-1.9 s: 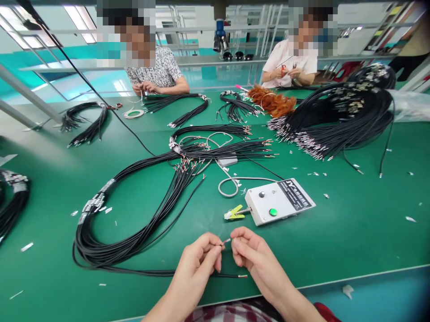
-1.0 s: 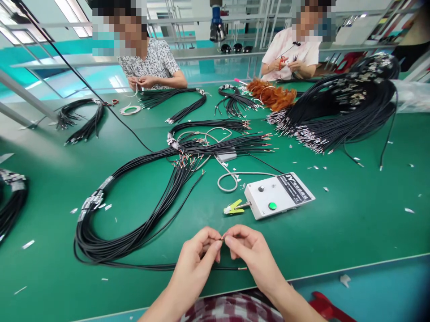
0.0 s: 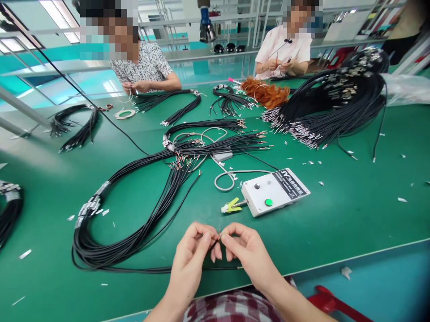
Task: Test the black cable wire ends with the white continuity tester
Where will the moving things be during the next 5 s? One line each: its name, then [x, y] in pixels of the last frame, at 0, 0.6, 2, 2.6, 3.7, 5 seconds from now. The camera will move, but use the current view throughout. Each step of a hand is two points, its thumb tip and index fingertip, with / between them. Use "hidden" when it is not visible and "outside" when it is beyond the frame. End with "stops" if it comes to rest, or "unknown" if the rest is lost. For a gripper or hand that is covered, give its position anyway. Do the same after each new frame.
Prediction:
black cable with stripped end: [142, 268] [146, 267] [141, 266] [143, 264] [144, 254] [143, 256]
left hand: [215, 231]/[216, 240] [222, 234]/[223, 241] [211, 235]/[210, 242] [219, 234]/[222, 236] [216, 212]/[220, 219] [213, 211]/[217, 218]
right hand: [219, 234]/[222, 243] [229, 232]/[228, 242] [214, 236]/[214, 239] [220, 233]/[223, 240] [237, 203]/[236, 209] [274, 218]/[271, 221]

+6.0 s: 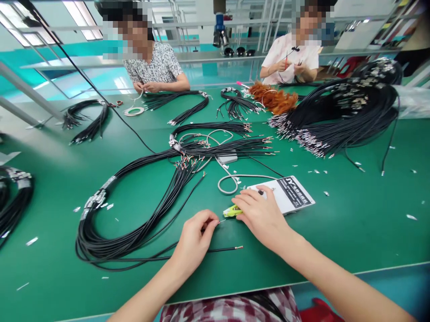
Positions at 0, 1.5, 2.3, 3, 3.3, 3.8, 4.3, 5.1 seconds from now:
black cable with stripped end: [160, 259] [160, 259] [158, 261] [154, 263] [155, 262] [154, 264] stops
left hand: [216, 220]/[219, 227] [210, 214]/[213, 220] [229, 252]/[233, 261] [230, 247]/[228, 257] [229, 248]/[229, 258] [229, 244]/[227, 254] [228, 244]/[223, 252] [226, 250]/[227, 258]
right hand: [238, 212]/[232, 205] [281, 222]/[274, 223] [243, 241]/[239, 243] [232, 242]/[230, 245] [233, 241]/[230, 241] [232, 240]/[228, 239] [227, 245]/[226, 244] [228, 249]/[228, 243]

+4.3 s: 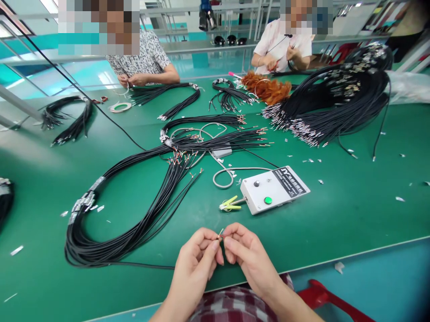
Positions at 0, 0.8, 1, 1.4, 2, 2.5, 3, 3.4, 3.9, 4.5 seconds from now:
black cable with stripped end: [145, 266] [146, 266] [147, 266] [146, 265] [148, 263] [150, 272] [148, 272] [145, 268] [148, 259] [152, 258]
left hand: [224, 238]/[220, 247] [223, 244]/[224, 252] [222, 246]/[225, 255] [220, 245]/[223, 252] [232, 240]/[231, 242] [225, 237]/[228, 243] [222, 234]/[226, 244] [215, 211]/[215, 218] [217, 205]/[218, 212] [216, 206]/[218, 212]
right hand: [224, 239]/[223, 238] [224, 244]/[224, 237] [226, 242]/[225, 244] [223, 243]/[226, 247] [221, 239]/[223, 248] [231, 236]/[233, 245] [225, 236]/[232, 244] [235, 205]/[234, 202] [235, 203]/[236, 207] [276, 215]/[272, 219]

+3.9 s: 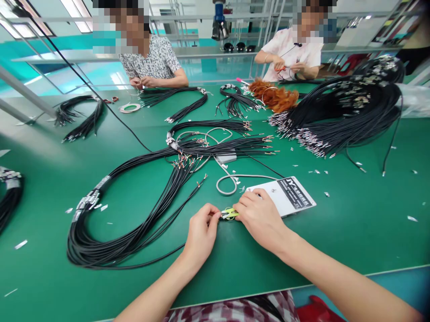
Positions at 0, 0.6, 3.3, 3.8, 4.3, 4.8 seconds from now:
taped bundle of long black cables: [87, 202] [87, 202] outside [110, 228] [88, 212] [96, 214]
left hand: [220, 212]/[220, 219] [219, 213]/[221, 219] outside/[0, 228] [201, 255]/[201, 246] [180, 260]/[186, 250] [190, 254]/[186, 260]
right hand: [238, 211]/[239, 215] [280, 228]/[276, 231] unknown

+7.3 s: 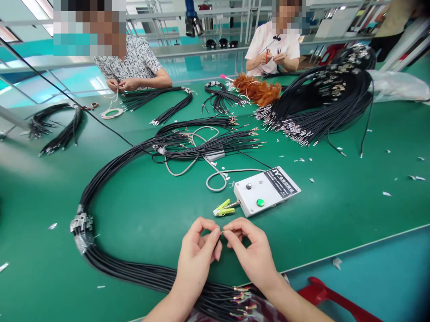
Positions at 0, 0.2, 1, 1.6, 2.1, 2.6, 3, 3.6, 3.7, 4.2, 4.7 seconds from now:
black cable with stripped end: [148, 265] [148, 265] [145, 265] [146, 266] [147, 264] [140, 267] [141, 266] [142, 267] [142, 265] [142, 267] [146, 224]
left hand: [221, 226]/[216, 233] [220, 226]/[216, 234] [214, 229]/[210, 237] [223, 227]/[220, 230] [223, 227]/[218, 234] [208, 220]/[204, 226] [211, 212]/[205, 219] [215, 210]/[209, 216] [214, 210]/[209, 216] [210, 213]/[206, 218] [127, 166]/[129, 167]
right hand: [226, 230]/[225, 233] [231, 227]/[230, 228] [217, 233]/[218, 230] [221, 231]/[223, 238] [232, 232]/[225, 222] [229, 213]/[223, 205] [230, 204]/[230, 210] [227, 208]/[228, 210] [228, 211]/[227, 205] [268, 215]/[263, 217] [272, 233]/[264, 229]

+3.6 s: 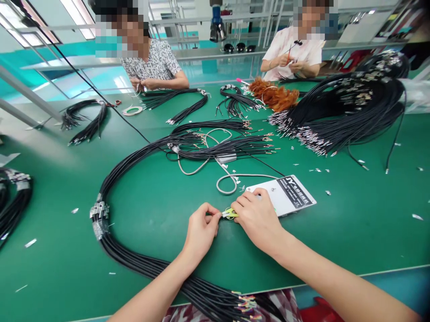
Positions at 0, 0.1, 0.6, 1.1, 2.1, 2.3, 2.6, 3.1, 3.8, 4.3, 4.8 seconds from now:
yellow-green clip: [230, 213] [233, 213] [233, 213] [233, 213] [229, 204] [237, 208] stops
black cable with stripped end: [152, 259] [153, 257] [152, 259] [157, 218] [167, 218] stops
left hand: [224, 212]/[218, 218] [224, 212]/[218, 217] [219, 214]/[215, 219] [145, 161]/[147, 163] [236, 250]/[236, 254] [232, 238]/[232, 245] [230, 234]/[229, 242] [230, 240]/[225, 245] [230, 241]/[226, 248] [232, 243]/[223, 248] [228, 242]/[221, 238]
right hand: [236, 211]/[237, 213] [237, 214]/[237, 208] [280, 223]/[274, 225] [283, 243]/[274, 238] [253, 215]/[252, 178] [261, 217]/[260, 181] [251, 221]/[248, 205] [236, 232]/[234, 238] [239, 234]/[236, 235] [230, 239]/[228, 242] [228, 242]/[227, 246]

